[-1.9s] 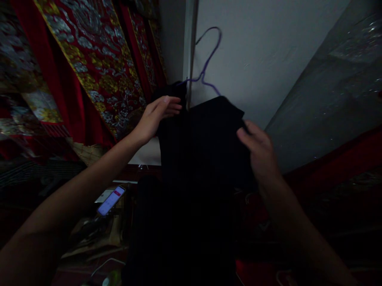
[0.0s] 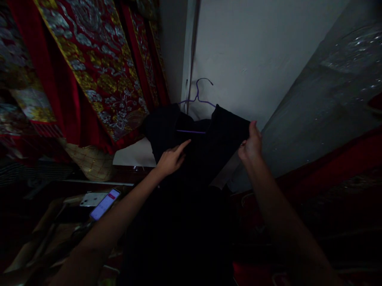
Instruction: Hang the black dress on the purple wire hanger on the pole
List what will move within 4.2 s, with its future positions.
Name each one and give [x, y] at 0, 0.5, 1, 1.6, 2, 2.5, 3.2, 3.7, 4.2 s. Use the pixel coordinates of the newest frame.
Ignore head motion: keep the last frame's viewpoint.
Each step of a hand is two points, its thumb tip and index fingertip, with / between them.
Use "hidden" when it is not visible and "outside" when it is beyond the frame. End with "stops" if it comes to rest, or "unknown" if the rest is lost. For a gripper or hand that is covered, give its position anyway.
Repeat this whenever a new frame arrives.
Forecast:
black dress: [192, 163] [179, 146] [188, 166] [188, 169] [188, 167] [188, 168] [185, 161] [187, 164] [181, 154]
left hand: [185, 157]/[190, 142] [182, 145]/[180, 133] [188, 170]/[186, 170] [181, 180]/[180, 174] [186, 183]/[187, 184] [189, 184]/[189, 187] [191, 179]/[192, 177] [189, 127]/[189, 130] [152, 151]/[154, 153]
right hand: [254, 120]/[247, 128] [239, 86]/[226, 99] [243, 119]/[237, 130] [180, 176]/[185, 175] [186, 176]/[189, 181] [194, 172]/[193, 179] [193, 126]/[191, 134] [191, 133]/[189, 141] [188, 163]/[188, 171]

